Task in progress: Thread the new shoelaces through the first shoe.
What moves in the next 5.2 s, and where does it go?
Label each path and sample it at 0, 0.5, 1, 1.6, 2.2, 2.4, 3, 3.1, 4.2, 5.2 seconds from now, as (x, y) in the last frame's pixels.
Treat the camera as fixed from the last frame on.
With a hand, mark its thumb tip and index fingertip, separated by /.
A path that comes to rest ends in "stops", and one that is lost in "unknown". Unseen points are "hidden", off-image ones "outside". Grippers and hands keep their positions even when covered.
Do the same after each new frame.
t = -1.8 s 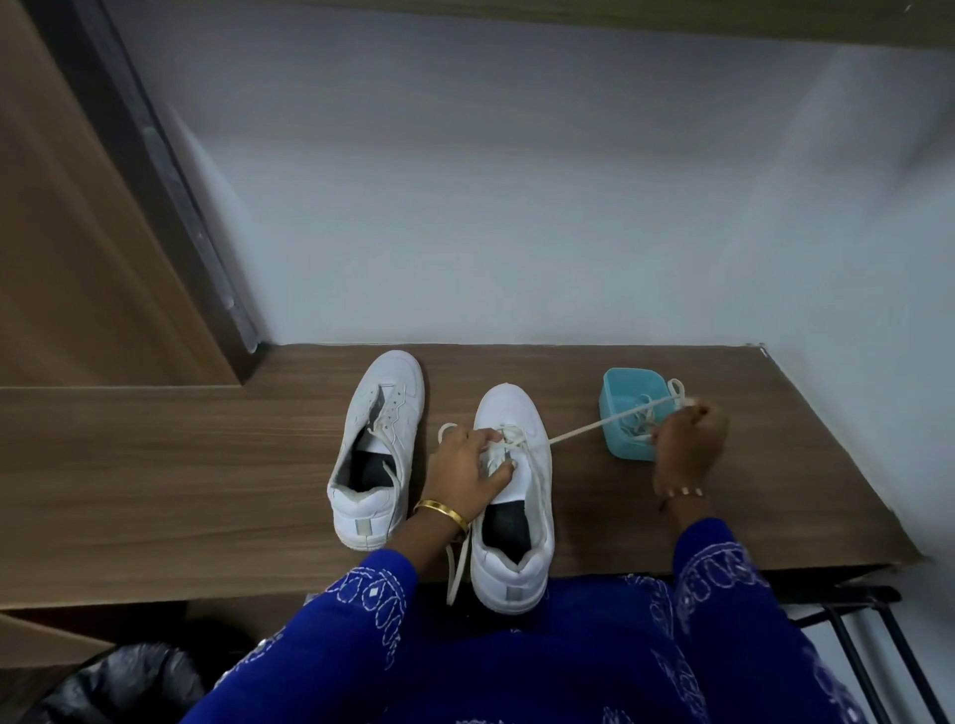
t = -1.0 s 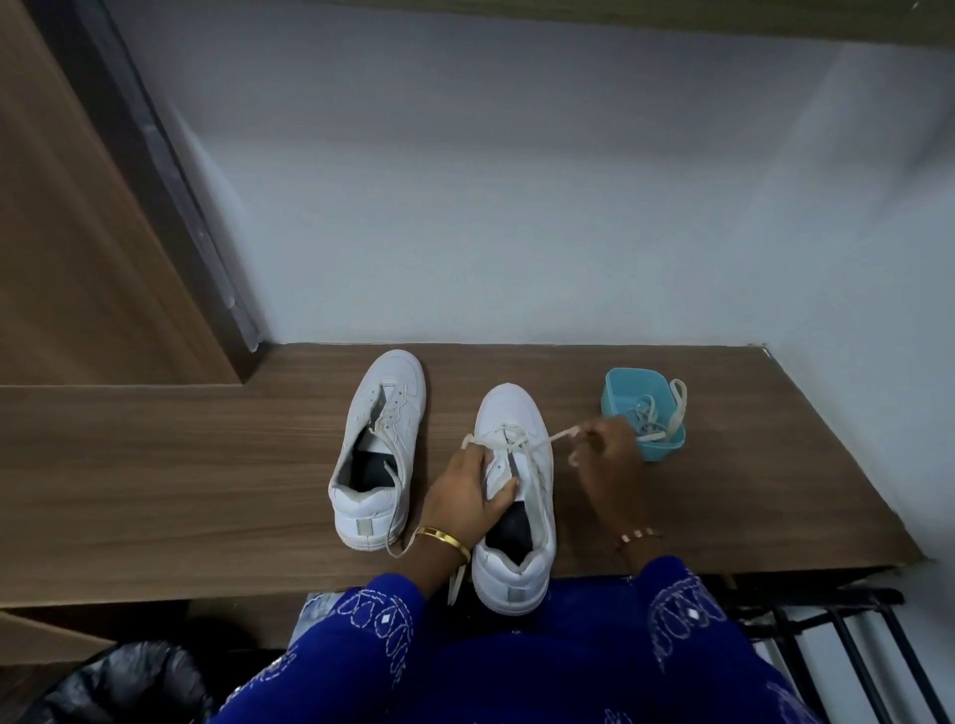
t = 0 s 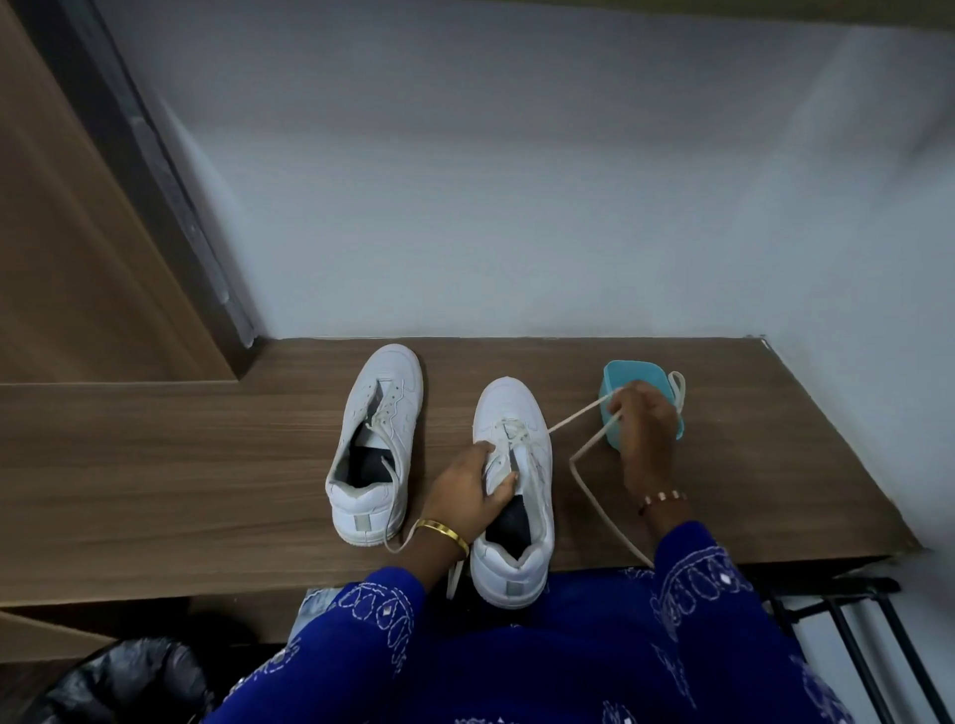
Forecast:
off-white flat shoelace: (575, 418) (574, 403) (546, 390) (557, 403) (540, 433) (531, 442) (526, 443) (521, 445) (520, 441) (502, 441)
left hand: (513, 471)/(492, 441) (491, 459)/(493, 428) (536, 448)/(542, 431) (535, 400)/(532, 438) (508, 421)/(501, 447) (518, 428)/(505, 462) (514, 424)/(503, 463) (494, 423)/(491, 452) (510, 457)/(497, 457) (484, 446)/(484, 456)
right hand: (622, 394)/(612, 408) (606, 370)/(598, 391) (563, 322)/(538, 317) (620, 382)/(626, 350) (592, 445)/(589, 455) (552, 456)/(543, 423) (531, 459)/(528, 465) (557, 453)/(546, 462) (533, 442)/(530, 448) (509, 440)/(509, 436)

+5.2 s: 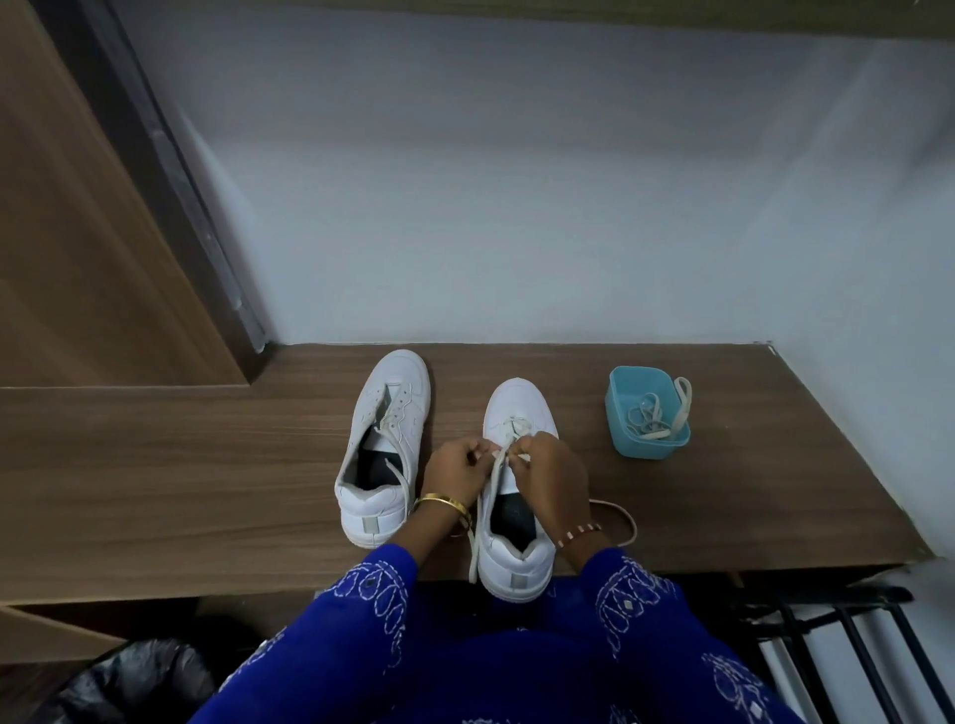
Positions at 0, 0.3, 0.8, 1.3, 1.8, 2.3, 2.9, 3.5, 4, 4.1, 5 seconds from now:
off-white flat shoelace: (509, 445) (500, 445) (493, 451) (500, 447) (491, 457) (487, 450) (497, 466) (474, 458) (500, 437) (502, 436) (510, 439)
left hand: (491, 450)/(491, 460) (456, 434)/(471, 441) (446, 406)/(451, 418) (467, 424)/(474, 435) (459, 405)/(452, 393) (439, 429)/(450, 444) (476, 466)/(481, 466) (471, 382)/(483, 385) (441, 400)/(447, 385) (433, 402)/(443, 390) (438, 406)/(441, 394)
right hand: (516, 444)/(515, 440) (530, 496)/(546, 487) (523, 494)/(542, 497) (520, 497)/(542, 501) (522, 494)/(546, 499) (522, 495)/(547, 500) (527, 472)/(553, 494) (475, 464)/(476, 461) (550, 375)/(551, 403) (569, 362)/(571, 389) (575, 424)/(562, 430)

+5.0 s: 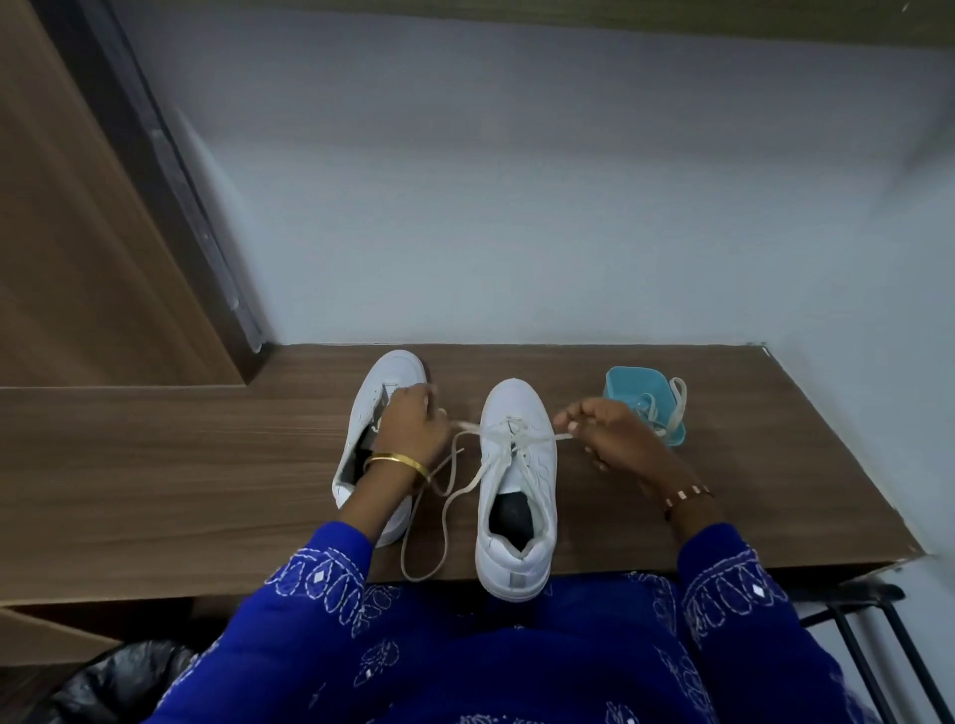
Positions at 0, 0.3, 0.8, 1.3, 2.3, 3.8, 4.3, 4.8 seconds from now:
off-white flat shoelace: (507, 437) (523, 432) (521, 433) (529, 460) (533, 454) (537, 457) (564, 445) (565, 444)
left hand: (435, 406)/(438, 393) (514, 441)/(529, 408) (509, 434)/(512, 451) (522, 462)/(524, 466) (521, 452)/(524, 444) (498, 471)/(486, 472) (492, 471)/(479, 475) (492, 460)/(480, 463)
right hand: (571, 423)/(559, 428) (537, 426)/(535, 422) (546, 423)/(546, 429) (544, 480)/(540, 467) (555, 467)/(541, 457) (599, 433)/(616, 412) (670, 419)/(656, 429) (631, 395)/(638, 401)

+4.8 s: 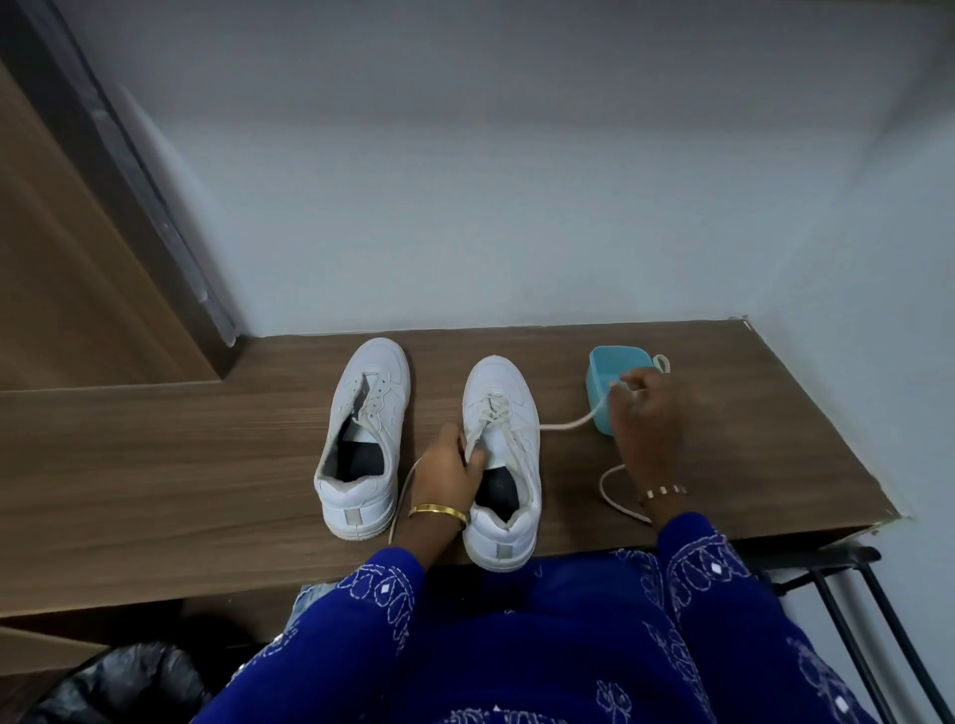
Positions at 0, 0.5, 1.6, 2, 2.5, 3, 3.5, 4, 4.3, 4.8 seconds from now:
off-white flat shoelace: (549, 427) (514, 427) (541, 403) (517, 431) (506, 425) (495, 421) (501, 426) (488, 429) stops
left hand: (476, 446)/(465, 450) (474, 445)/(469, 424) (492, 396)/(500, 425) (487, 407)/(491, 437) (492, 421)/(489, 430) (466, 414)/(480, 414) (490, 446)/(478, 432) (464, 445)/(472, 445) stops
right hand: (614, 375)/(621, 381) (546, 426)/(547, 443) (635, 338)/(622, 344) (557, 405)/(562, 395) (521, 436)/(512, 427) (497, 425)/(498, 431) (525, 437)/(513, 434) (510, 435)/(508, 443) (494, 434)/(493, 439) (498, 439)/(494, 444)

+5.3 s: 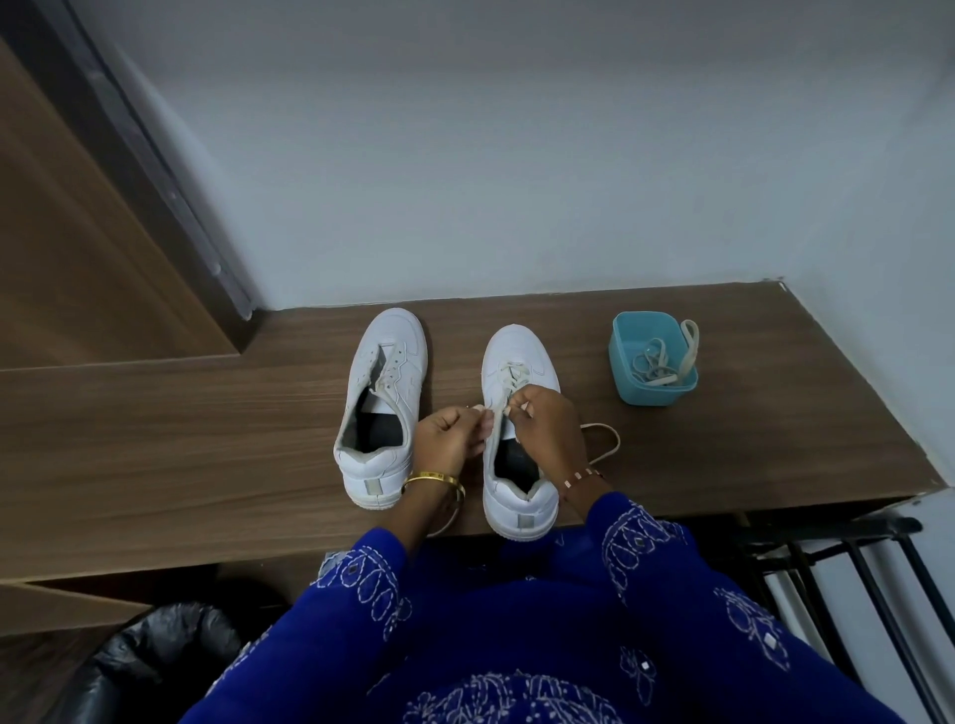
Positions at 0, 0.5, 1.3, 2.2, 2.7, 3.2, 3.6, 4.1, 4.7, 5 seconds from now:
off-white flat shoelace: (504, 402) (506, 393) (511, 403) (510, 399) (480, 418) (501, 411) (472, 388) (452, 397) (457, 363) (461, 373)
left hand: (479, 408)/(491, 417) (477, 405)/(486, 405) (496, 408)/(481, 417) (480, 408)/(476, 416) (417, 386)/(424, 404) (485, 414)/(486, 419) (455, 360)/(459, 385) (440, 318)/(451, 314) (400, 341)/(406, 332) (395, 365)/(412, 357)
right hand: (515, 401)/(510, 406) (516, 405)/(522, 415) (536, 458)/(573, 483) (533, 463)/(551, 473) (533, 465)/(558, 462) (532, 465)/(560, 460) (542, 444)/(563, 434) (445, 416)/(456, 427) (474, 361)/(475, 380) (564, 305)/(560, 337)

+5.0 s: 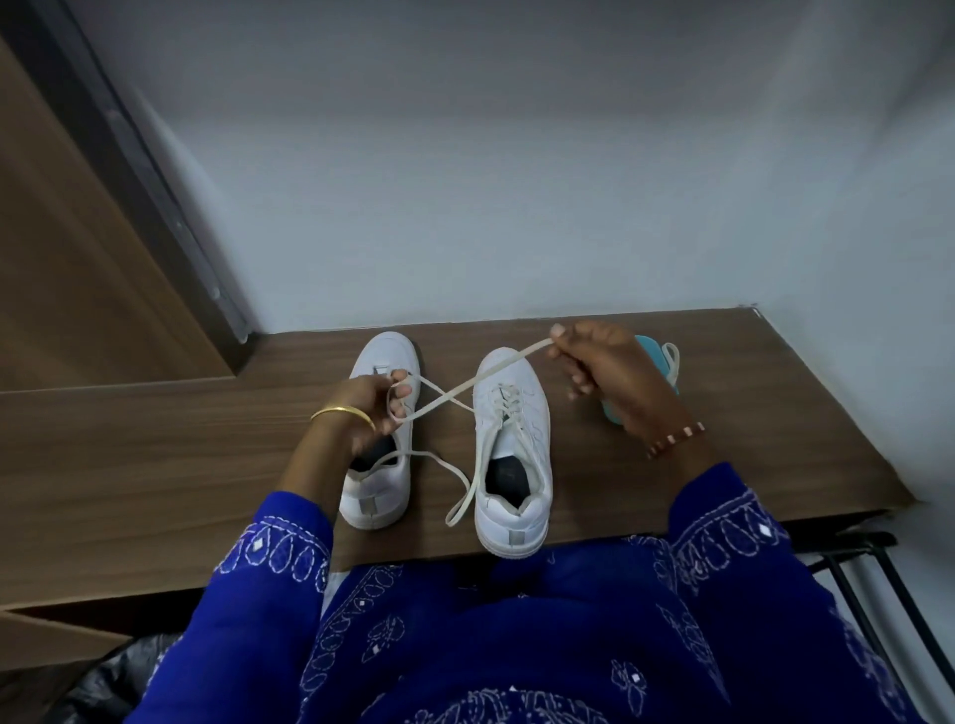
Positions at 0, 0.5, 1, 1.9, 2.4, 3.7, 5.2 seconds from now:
off-white flat shoelace: (455, 393) (495, 407) (509, 403) (518, 428) stops
left hand: (391, 385)/(408, 378) (475, 385)/(478, 366) (495, 402)/(502, 409) (505, 430)/(507, 434) (517, 429)/(520, 436) (506, 453)/(481, 414) (497, 445)/(488, 464)
right hand: (551, 328)/(549, 357) (521, 384)/(516, 393) (535, 385)/(534, 396) (534, 451)/(534, 437) (539, 451)/(536, 438) (562, 416)/(557, 394) (551, 426)/(556, 455)

